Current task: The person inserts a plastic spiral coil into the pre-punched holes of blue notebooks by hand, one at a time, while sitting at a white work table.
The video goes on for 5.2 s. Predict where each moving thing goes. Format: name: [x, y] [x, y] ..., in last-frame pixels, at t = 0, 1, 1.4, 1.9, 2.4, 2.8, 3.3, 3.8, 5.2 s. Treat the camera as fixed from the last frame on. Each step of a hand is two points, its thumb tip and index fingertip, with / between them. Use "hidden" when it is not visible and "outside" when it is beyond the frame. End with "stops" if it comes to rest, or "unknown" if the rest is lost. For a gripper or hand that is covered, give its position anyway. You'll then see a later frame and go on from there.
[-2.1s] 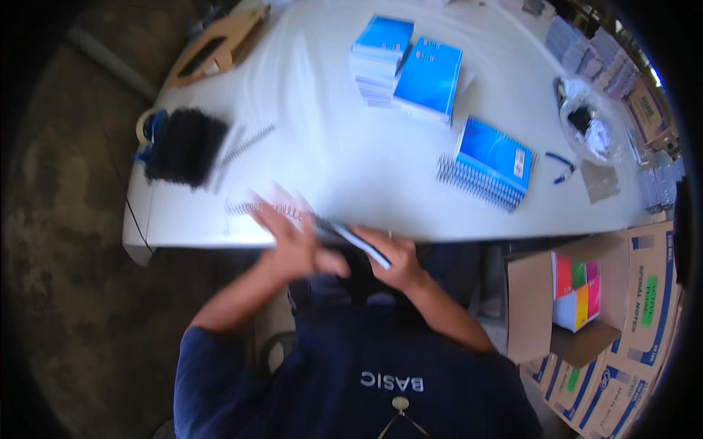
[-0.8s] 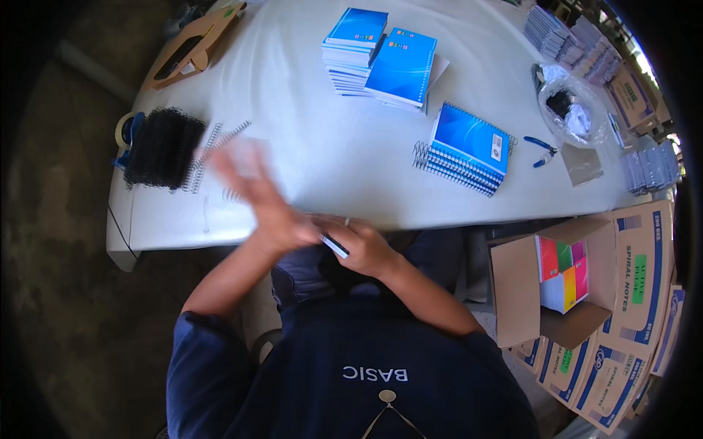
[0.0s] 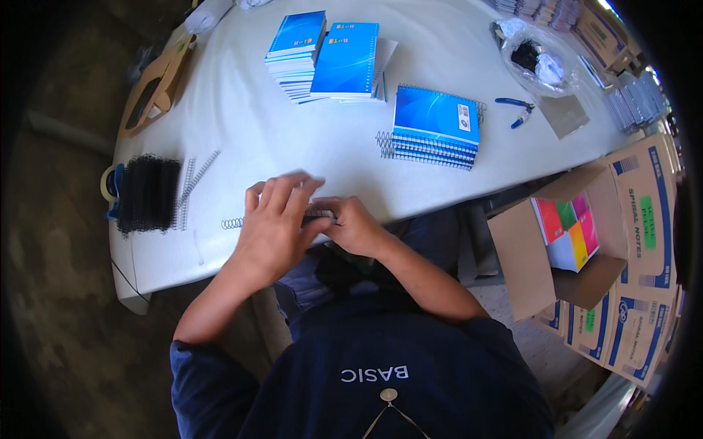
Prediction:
blue notebook: [308, 219] [436, 105] [442, 116] stops
blue notebook: [346, 58] [346, 58] [345, 73] [341, 186] [336, 181] [335, 182] [333, 180] [335, 199] [321, 203]
black spiral coil: [280, 218] [434, 127] [444, 94] stops
black spiral coil: [199, 178] [199, 178] [199, 178] [199, 178] [255, 193] [250, 195] [247, 183] [240, 203] [243, 203]
black spiral coil: [186, 195] [186, 195] [186, 195] [186, 195] [251, 205] [277, 208] stops
left hand: [321, 220]/[322, 196] [412, 138]/[424, 113] [333, 112]/[344, 90] [285, 198]/[294, 176] [269, 175]/[276, 186] [272, 154]/[276, 187] [276, 181]/[276, 164] [248, 194]/[253, 193] [265, 207]/[267, 184]
right hand: [315, 225]/[310, 216] [482, 146]/[467, 120] [412, 155]/[422, 119] [345, 192]/[333, 173] [346, 184]/[336, 166] [344, 189]/[333, 173] [344, 189]/[332, 172] [352, 208]/[336, 189] [332, 208]/[319, 191]

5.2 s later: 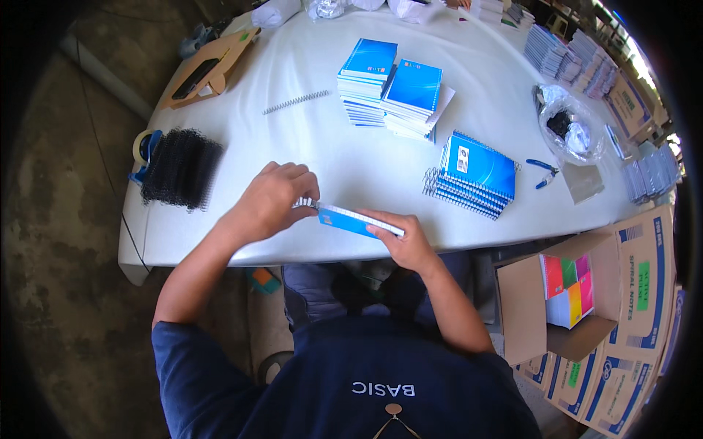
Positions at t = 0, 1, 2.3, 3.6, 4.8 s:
blue notebook: [358, 223] [356, 218] [343, 240] [326, 243] [345, 224]
black spiral coil: [291, 204] [289, 188] [292, 230] [298, 231] [339, 211]
black spiral coil: [297, 102] [265, 141] [242, 185] stops
left hand: [307, 214]/[314, 193] [259, 157]/[250, 153] [341, 291]/[315, 229] [362, 282]/[329, 215] [364, 235]/[374, 219]
right hand: [370, 229]/[360, 211] [368, 228]/[362, 210] [363, 251]/[344, 230] [344, 257]/[336, 236] [349, 233]/[350, 225]

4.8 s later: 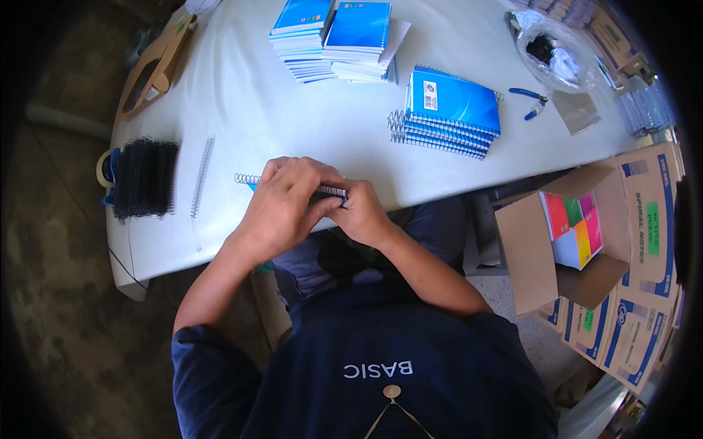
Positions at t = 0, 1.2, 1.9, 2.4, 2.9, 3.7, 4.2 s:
blue notebook: [308, 194] [315, 197] [397, 120] [450, 97] stops
blue notebook: [359, 25] [359, 25] [359, 25] [359, 25] [356, 23] [328, 178] [329, 169]
black spiral coil: [291, 184] [294, 185] [406, 87] [458, 77] stops
black spiral coil: [202, 177] [202, 177] [202, 177] [202, 177] [202, 177] [200, 180] [238, 186]
left hand: [329, 204]/[336, 183] [326, 199]/[336, 182] [363, 120]/[325, 88] [424, 95]/[408, 89] [342, 56]/[347, 37] [228, 164]/[217, 149] [258, 166]/[263, 181]
right hand: [315, 202]/[315, 193] [315, 198]/[310, 187] [441, 133]/[443, 105] [485, 110]/[492, 108] [486, 132]/[495, 135] [342, 186]/[330, 169] [344, 176]/[335, 158]

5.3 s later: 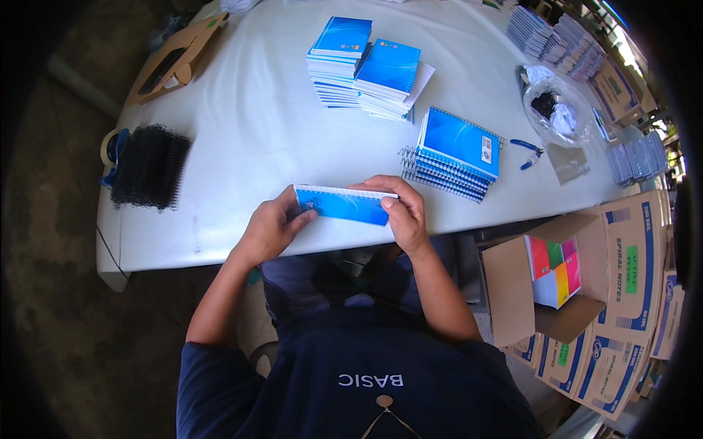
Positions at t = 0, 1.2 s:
black spiral coil: [275, 213] [262, 201]
left hand: [311, 210]/[306, 203] [280, 182]/[281, 208]
right hand: [383, 198]/[367, 185] [354, 208]/[345, 193]

